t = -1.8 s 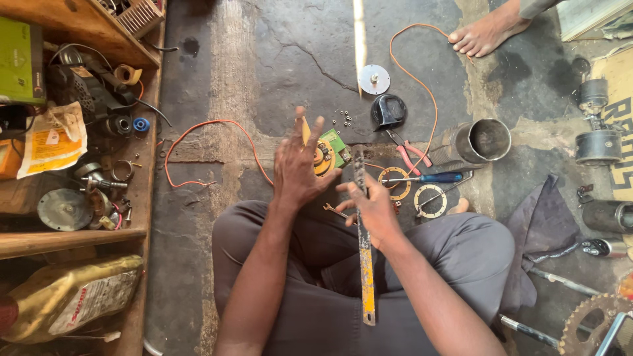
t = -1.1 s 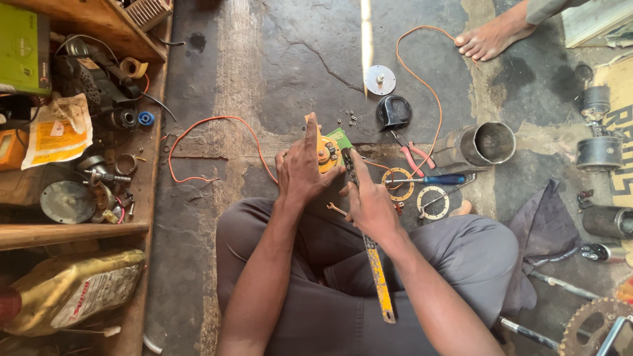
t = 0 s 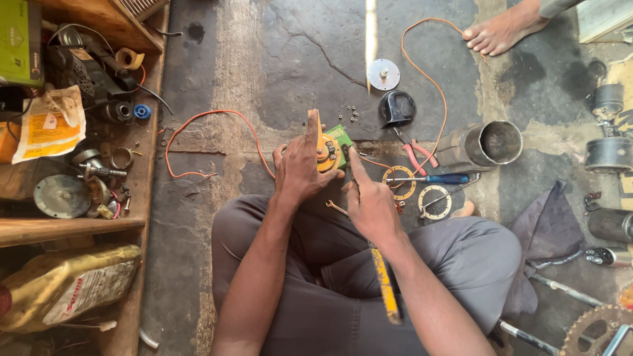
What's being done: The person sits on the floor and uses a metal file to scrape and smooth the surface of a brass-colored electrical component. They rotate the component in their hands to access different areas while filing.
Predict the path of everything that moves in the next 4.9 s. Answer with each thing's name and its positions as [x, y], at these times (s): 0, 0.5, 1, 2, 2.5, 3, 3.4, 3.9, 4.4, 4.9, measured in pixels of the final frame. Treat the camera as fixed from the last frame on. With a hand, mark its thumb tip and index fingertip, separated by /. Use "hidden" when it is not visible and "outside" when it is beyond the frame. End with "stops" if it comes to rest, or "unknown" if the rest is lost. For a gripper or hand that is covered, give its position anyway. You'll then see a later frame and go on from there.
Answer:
left hand: [342, 178]/[307, 110] [340, 168]/[308, 111] [337, 171]/[311, 110] [342, 160]/[314, 109] [343, 172]/[313, 111] [342, 165]/[314, 111] [342, 164]/[314, 111] [342, 165]/[314, 109] [341, 165]/[315, 109] [340, 171]/[318, 111]
right hand: [354, 187]/[357, 145] [346, 191]/[348, 150] [345, 198]/[344, 158] [346, 197]/[347, 157] [348, 190]/[352, 152] [347, 193]/[347, 153] [348, 196]/[348, 156] [349, 196]/[348, 155] [350, 196]/[348, 155] [350, 185]/[354, 146]

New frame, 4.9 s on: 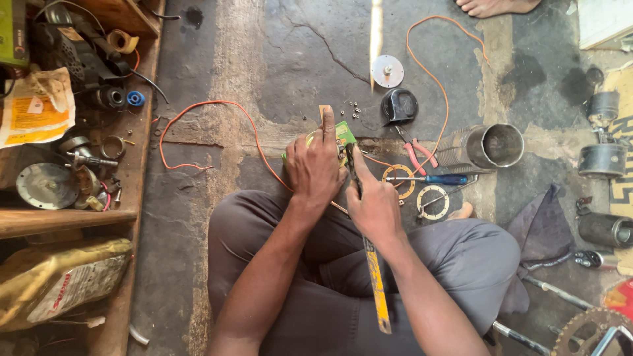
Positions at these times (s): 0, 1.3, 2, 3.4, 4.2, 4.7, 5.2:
yellow and grey hacksaw blade used as a file: [367, 238] [368, 245] [370, 232] [364, 229] [366, 224] [370, 220] [371, 216]
left hand: [342, 170]/[325, 106] [344, 171]/[314, 106] [344, 171]/[314, 106] [348, 163]/[307, 110] stops
right hand: [354, 185]/[359, 145] [354, 189]/[363, 148] [357, 177]/[356, 165] [349, 173]/[361, 140] [356, 170]/[363, 137] [359, 165]/[363, 135] [359, 165]/[361, 134]

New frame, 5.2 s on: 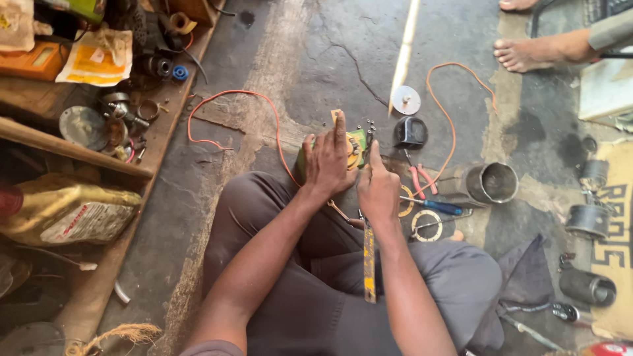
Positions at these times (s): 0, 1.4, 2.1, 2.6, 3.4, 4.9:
yellow and grey hacksaw blade used as a file: [369, 218] [402, 238] [392, 235] [382, 222] [370, 213] [372, 216]
round brass-colored horn component with bracket: [340, 154] [361, 165] [361, 165] [357, 137] [349, 139] [348, 141]
left hand: [353, 168]/[334, 113] outside [362, 185]/[346, 124] [366, 167]/[359, 117] [365, 164]/[355, 132] [363, 163]/[356, 132]
right hand: [367, 169]/[374, 144] [419, 186]/[436, 151] [390, 180]/[396, 156] [375, 178]/[382, 146] [366, 175]/[376, 144] [368, 177]/[376, 145]

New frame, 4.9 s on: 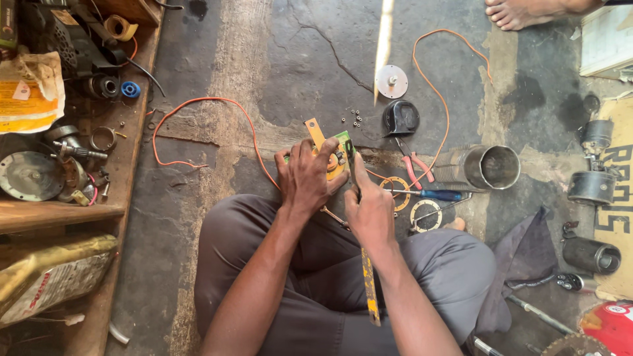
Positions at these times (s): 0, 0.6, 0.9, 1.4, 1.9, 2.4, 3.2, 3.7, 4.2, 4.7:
left hand: [347, 172]/[334, 140] [348, 172]/[333, 140] [349, 173]/[333, 140] [347, 174]/[334, 140] [346, 177]/[335, 142] [343, 177]/[332, 145] [346, 178]/[337, 145] [345, 175]/[335, 144] [342, 181]/[320, 121] [341, 178]/[299, 114]

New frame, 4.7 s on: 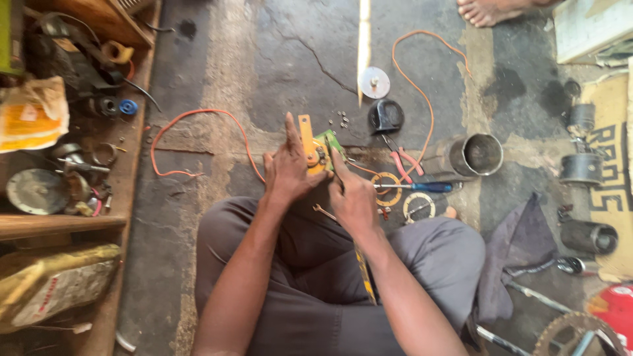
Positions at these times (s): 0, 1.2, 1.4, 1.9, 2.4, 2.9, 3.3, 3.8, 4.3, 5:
yellow and grey hacksaw blade used as a file: [351, 222] [355, 231] [358, 233] [356, 238] [353, 236] [354, 240] [352, 237] [353, 239] [344, 236] [341, 229]
left hand: [329, 174]/[283, 116] [321, 173]/[310, 129] [317, 174]/[315, 131] [320, 166]/[306, 122] [322, 166]/[305, 122] [324, 166]/[303, 122] [327, 168]/[300, 124] [332, 173]/[299, 130] [333, 167]/[303, 135] [342, 160]/[299, 138]
right hand: [338, 180]/[337, 146] [338, 190]/[336, 155] [340, 195]/[337, 161] [336, 192]/[337, 154] [337, 193]/[336, 157] [339, 197]/[340, 162] [338, 192]/[340, 156] [340, 187]/[345, 153] [336, 183]/[348, 151] [335, 180]/[345, 148]

